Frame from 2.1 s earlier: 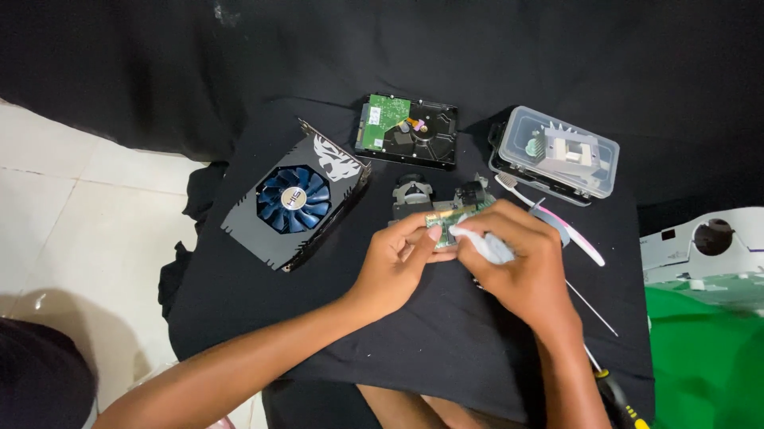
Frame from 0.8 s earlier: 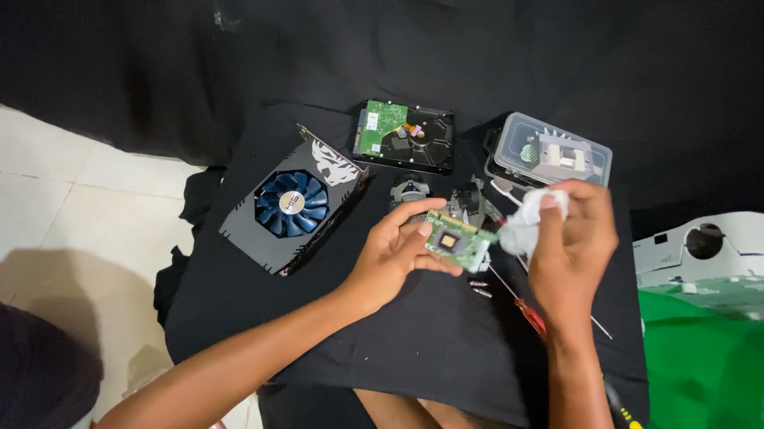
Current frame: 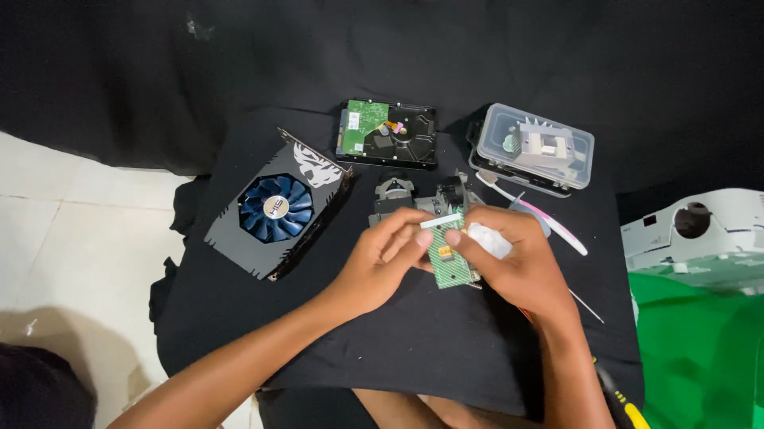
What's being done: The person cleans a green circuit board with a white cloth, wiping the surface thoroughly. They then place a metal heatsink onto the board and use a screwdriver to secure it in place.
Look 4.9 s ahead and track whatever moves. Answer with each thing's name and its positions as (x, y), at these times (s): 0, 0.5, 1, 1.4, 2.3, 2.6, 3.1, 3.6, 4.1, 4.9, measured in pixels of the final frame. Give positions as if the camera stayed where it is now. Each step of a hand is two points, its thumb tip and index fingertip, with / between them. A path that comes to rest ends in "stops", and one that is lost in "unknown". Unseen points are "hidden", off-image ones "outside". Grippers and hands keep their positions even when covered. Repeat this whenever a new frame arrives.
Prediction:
small green circuit board: (449, 251) (431, 213) (431, 211) (428, 198) (443, 213) (443, 215) (429, 205) (425, 198) (426, 198) (437, 200)
white cloth: (488, 240) (499, 238) (492, 233) (488, 234) (467, 244) (463, 251) (462, 250) (462, 232) (467, 230) (457, 236)
left hand: (426, 236)/(440, 221) (413, 222)/(408, 214) (421, 222)/(412, 215) (407, 213)/(405, 223) (430, 235)/(423, 243) (428, 236)/(423, 244) (409, 217)/(404, 230) (406, 217)/(399, 229) (402, 214)/(398, 228) (411, 218)/(411, 230)
right hand: (446, 229)/(461, 257) (488, 197)/(473, 230) (458, 213)/(453, 224) (504, 213)/(496, 204) (449, 219)/(473, 223) (451, 221)/(482, 197) (444, 228)/(453, 230) (452, 210)/(454, 210) (450, 210)/(451, 213) (435, 219)/(432, 219)

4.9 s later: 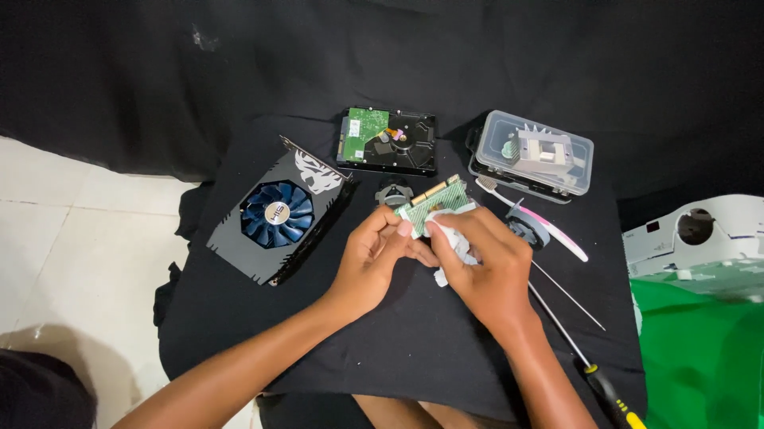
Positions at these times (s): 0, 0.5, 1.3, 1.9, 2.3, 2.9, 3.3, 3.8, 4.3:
small green circuit board: (434, 205) (441, 210) (446, 215) (439, 215) (441, 219) (437, 209) (436, 209) (431, 203) (404, 180)
white cloth: (454, 241) (457, 246) (446, 234) (474, 229) (483, 225) (487, 220) (485, 217) (482, 220) (499, 208)
left hand: (409, 223)/(409, 235) (425, 239)/(424, 246) (420, 245)/(423, 248) (414, 235)/(423, 234) (415, 240)/(424, 237) (410, 228)/(417, 228) (406, 227)/(415, 224) (403, 222)/(412, 222) (370, 202)/(384, 203)
right hand: (432, 225)/(429, 224) (437, 223)/(428, 221) (433, 229)/(416, 225) (459, 209)/(452, 203) (468, 208)/(461, 202) (472, 202)/(464, 198) (471, 203)/(460, 198) (468, 208)/(456, 206) (509, 201)/(513, 197)

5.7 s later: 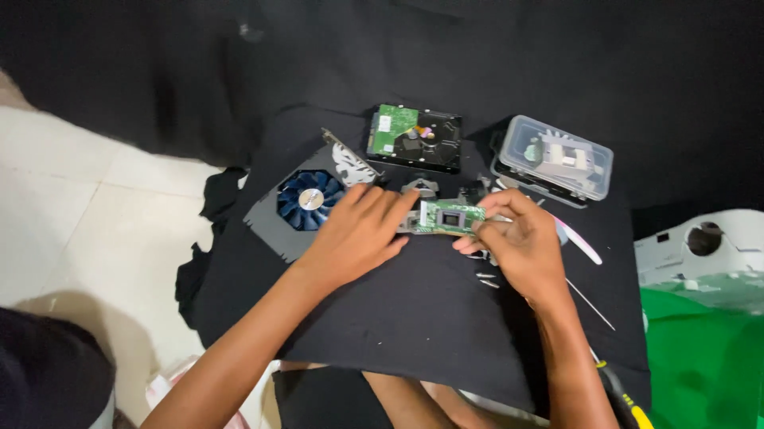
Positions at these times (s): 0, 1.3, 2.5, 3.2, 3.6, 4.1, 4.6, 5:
small green circuit board: (451, 218) (475, 231) (488, 219) (485, 222) (489, 228) (485, 229) (473, 242) (436, 233)
gray projector lens assembly: (418, 200) (431, 216) (431, 210) stops
left hand: (406, 235)/(419, 192) (406, 256)/(423, 210) (406, 236)/(416, 201) (405, 235)/(417, 198) (406, 236)/(416, 201) (405, 234)/(416, 199) (405, 234)/(416, 199) (410, 239)/(418, 200)
right hand: (476, 225)/(475, 210) (499, 216)/(492, 207) (528, 197)/(480, 176) (519, 202)/(483, 173) (517, 200)/(477, 180) (518, 200)/(474, 184) (476, 213)/(456, 206) (453, 205)/(456, 237)

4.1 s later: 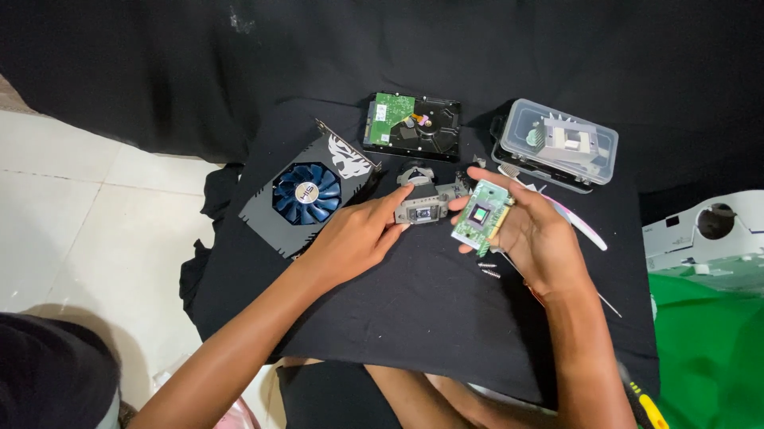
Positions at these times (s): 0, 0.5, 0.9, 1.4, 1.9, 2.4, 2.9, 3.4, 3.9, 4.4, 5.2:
small green circuit board: (481, 216) (469, 229) (431, 221) (425, 217) (427, 211) stops
right hand: (515, 185)/(469, 170) (471, 199)/(451, 193) (448, 192)/(453, 225) (441, 196)/(443, 235) (458, 224)/(452, 214) (455, 215)/(449, 209) (457, 214)/(452, 213) (458, 211)/(453, 200) (457, 212)/(451, 199) (455, 211)/(451, 198) (455, 206)/(448, 185)

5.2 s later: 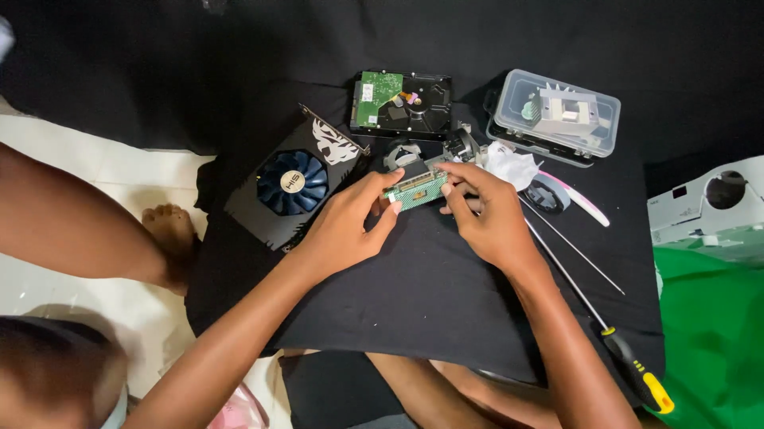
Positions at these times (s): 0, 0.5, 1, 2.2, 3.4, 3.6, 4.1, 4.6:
finned metal heatsink: (567, 111) (567, 111) (567, 111) (495, 196) (430, 203) (430, 202) (428, 201) (424, 199)
left hand: (397, 203)/(406, 179) (393, 198)/(389, 196) (395, 202)/(387, 201) (399, 201)/(382, 200) (398, 198)/(388, 200) (398, 199)/(387, 200) (395, 202)/(393, 199) (414, 218)/(387, 199)
right hand: (448, 188)/(440, 166) (449, 186)/(438, 182) (454, 190)/(446, 179) (511, 180)/(505, 157) (445, 186)/(458, 198) (444, 186)/(457, 199) (441, 186)/(454, 200) (427, 186)/(444, 175)

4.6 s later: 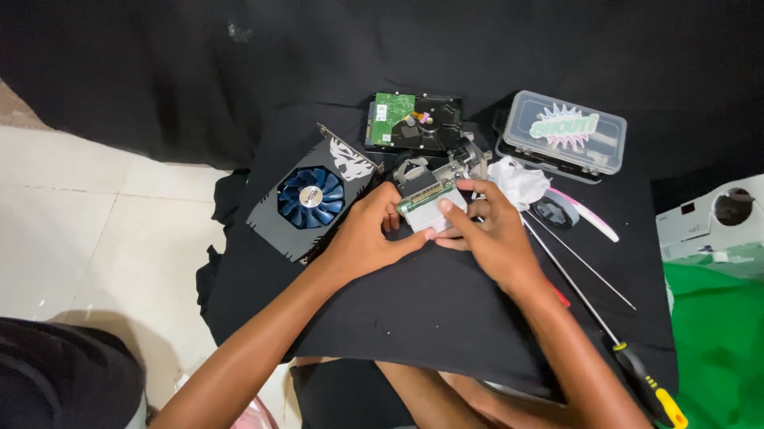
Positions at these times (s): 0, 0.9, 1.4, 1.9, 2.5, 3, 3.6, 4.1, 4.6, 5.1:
finned metal heatsink: (436, 214) (440, 220) (432, 212) (434, 211) (436, 213) (443, 218) (471, 220) (444, 216) stops
left hand: (425, 233)/(400, 215) (430, 236)/(405, 221) (424, 226)/(400, 212) (400, 213)/(403, 207) (406, 210)/(406, 206) stops
right hand: (438, 202)/(454, 191) (444, 212)/(454, 197) (463, 216)/(459, 184) (454, 210)/(451, 182) (457, 199)/(456, 186) (465, 200)/(459, 197) (488, 191)/(470, 191) (467, 195)/(465, 191) (464, 198)/(464, 191) (456, 201)/(460, 197)

